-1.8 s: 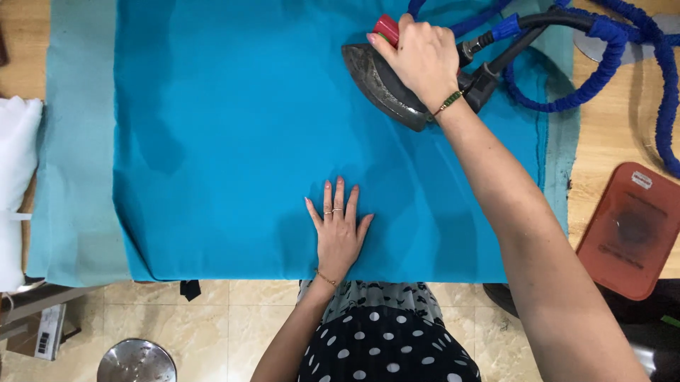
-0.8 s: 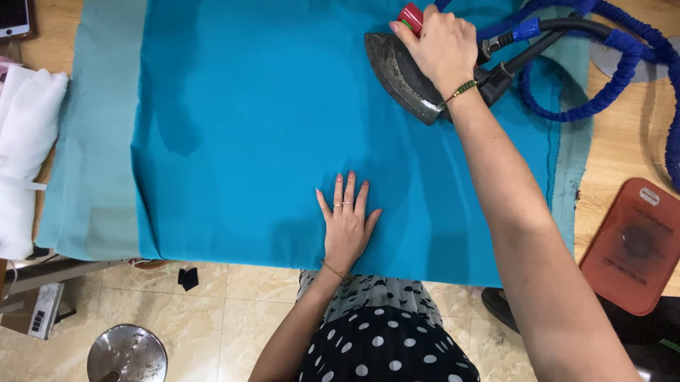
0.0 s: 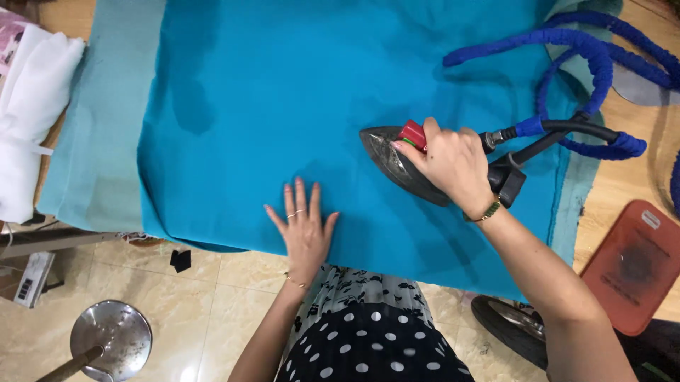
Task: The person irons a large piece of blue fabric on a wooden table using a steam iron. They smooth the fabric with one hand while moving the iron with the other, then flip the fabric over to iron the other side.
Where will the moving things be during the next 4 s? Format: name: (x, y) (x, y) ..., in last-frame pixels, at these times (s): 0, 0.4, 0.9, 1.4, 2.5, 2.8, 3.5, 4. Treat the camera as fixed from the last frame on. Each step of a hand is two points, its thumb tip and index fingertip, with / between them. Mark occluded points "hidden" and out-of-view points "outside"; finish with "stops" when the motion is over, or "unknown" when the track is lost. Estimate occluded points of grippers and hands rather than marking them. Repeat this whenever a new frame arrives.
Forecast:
steam iron with red handle and blue hose: (430, 164) (406, 109) (389, 67) (366, 155) (337, 143) (340, 124) (347, 213) (300, 178)
large bright blue fabric: (351, 127) (351, 127) (351, 127) (351, 127) (351, 127) (322, 117) (349, 125) (335, 128)
left hand: (340, 212)/(320, 185) (318, 214)/(291, 191) (285, 214)/(254, 197) (235, 215)/(203, 202) (136, 226)/(110, 220) (127, 231)/(98, 233) (156, 251)/(160, 248) (150, 256)/(157, 256)
right hand: (395, 145)/(433, 141) (367, 85)/(404, 79) (352, 39)/(383, 27) (329, 156)/(361, 132) (298, 139)/(327, 117) (295, 111)/(331, 93) (317, 224)/(342, 200) (263, 178)/(292, 158)

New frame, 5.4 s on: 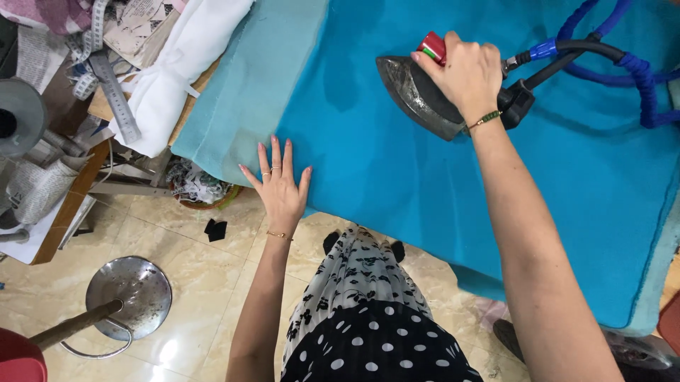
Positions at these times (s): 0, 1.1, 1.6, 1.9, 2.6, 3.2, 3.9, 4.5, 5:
steam iron with red handle and blue hose: (443, 93) (379, 147) (371, 135) (374, 127) (382, 80) (380, 54) (380, 69) (335, 104) (330, 60)
left hand: (310, 167)/(289, 141) (303, 167)/(281, 142) (301, 168)/(278, 142) (302, 167)/(278, 142) (297, 169)/(273, 144) (286, 179)/(263, 154) (279, 163)/(270, 147) (270, 139)/(270, 124) (267, 133)/(267, 118)
right hand: (413, 57)/(449, 55) (343, 133)/(374, 125) (335, 117)/(372, 115) (334, 109)/(373, 107) (346, 45)/(381, 41) (346, 10)/(381, 16) (371, 11)/(401, 22) (334, 54)/(357, 77) outside/(357, 28)

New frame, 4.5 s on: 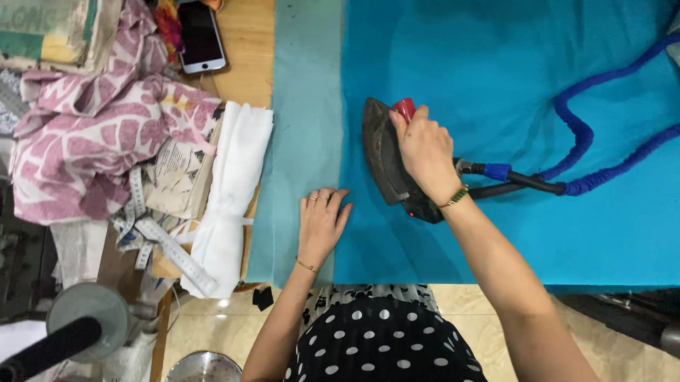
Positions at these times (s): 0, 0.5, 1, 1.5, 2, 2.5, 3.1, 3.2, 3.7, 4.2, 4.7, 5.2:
steam iron with red handle and blue hose: (404, 157) (385, 119) (384, 116) (382, 111) (378, 87) (378, 62) (376, 29) (375, 23) outside outside outside (388, 5)
left hand: (351, 207)/(348, 193) (347, 202)/(343, 188) (345, 198)/(342, 185) (344, 195)/(341, 182) (340, 194)/(337, 179) (344, 160)/(341, 144) (343, 113)/(340, 97) stops
right hand: (393, 115)/(417, 126) (380, 67)/(402, 83) (376, 67)/(397, 85) (375, 62)/(397, 80) (372, 34)/(393, 54) (373, 5)/(393, 26) outside outside outside outside outside outside

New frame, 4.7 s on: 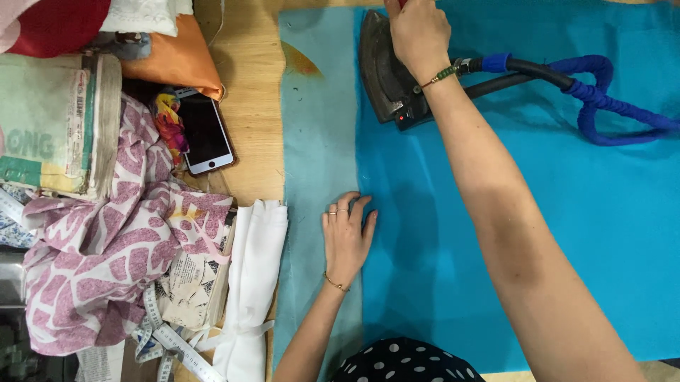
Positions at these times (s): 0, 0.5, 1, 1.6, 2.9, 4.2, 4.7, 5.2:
steam iron with red handle and blue hose: (398, 67) (407, 92) (419, 158) (426, 173) (419, 87) (547, 315) (508, 275) (478, 203)
left hand: (375, 212)/(367, 198) (375, 217)/(368, 202) (375, 221)/(368, 207) (376, 220)/(369, 207) (379, 215)/(372, 201) (393, 186)/(390, 168) (397, 119)/(394, 86) (378, 98)/(372, 63)
right hand: outside/(402, 1) (393, 31)/(420, 39) (407, 110)/(434, 118) (412, 127)/(438, 138) (405, 29)/(429, 39) (512, 348)/(524, 307) (466, 306)/(490, 271) (433, 203)/(471, 191)

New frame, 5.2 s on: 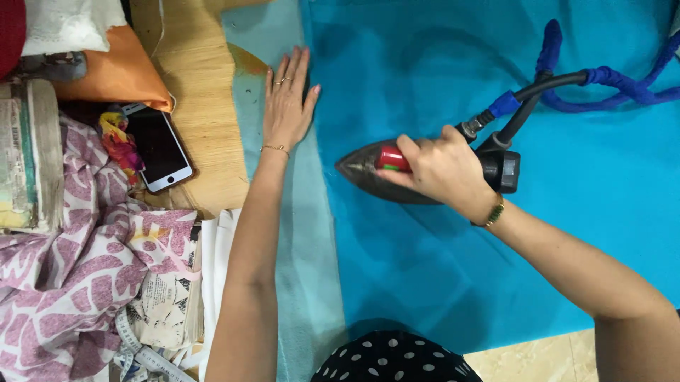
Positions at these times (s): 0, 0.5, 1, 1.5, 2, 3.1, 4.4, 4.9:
steam iron with red handle and blue hose: (420, 172) (397, 127) (363, 90) (356, 63) (350, 44) (574, 226) (591, 165) (636, 234)
left hand: (319, 87)/(308, 54) (295, 102)/(273, 80) (307, 117)/(302, 97) (305, 116)/(303, 102) (303, 113)/(301, 102) (313, 111)/(310, 100) (532, 279)/(510, 243) (529, 274)/(506, 241)
right hand: (379, 178)/(412, 162) (351, 106)/(386, 93) (324, 45)/(362, 45) (317, 10)/(354, 13) outside (570, 240)/(601, 216) (605, 178)/(652, 158) (678, 282)/outside

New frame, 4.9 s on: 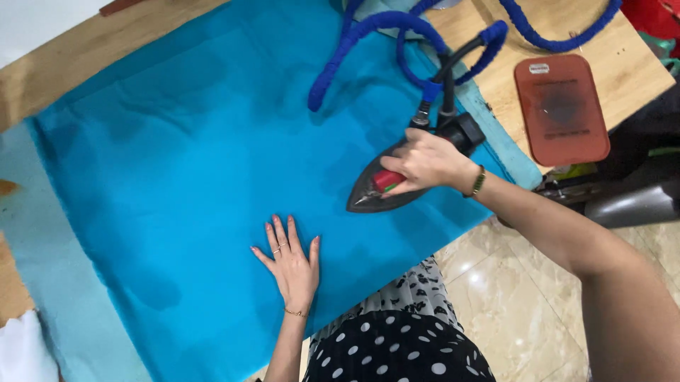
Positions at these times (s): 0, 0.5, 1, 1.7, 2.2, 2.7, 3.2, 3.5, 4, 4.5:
steam iron with red handle and blue hose: (406, 173) (452, 171) (570, 135) (579, 143) stops
large bright blue fabric: (255, 180) (255, 180) (255, 180) (255, 180) (255, 180) (259, 164) (267, 157) (271, 166) (287, 232) (311, 246)
left hand: (317, 237)/(288, 218) (298, 245)/(269, 224) (304, 251)/(274, 232) (272, 247)/(243, 228) (138, 223)/(120, 217) (78, 177)/(40, 181) (59, 179)/(49, 177) (41, 185)/(35, 182) (77, 345)/(73, 344) (161, 347)/(155, 347)
right hand: (387, 200)/(397, 167) (448, 185)/(442, 164) (573, 135)/(583, 111) (381, 108)/(369, 86) outside outside outside outside (466, 134)/(464, 125) (471, 178)/(470, 139)

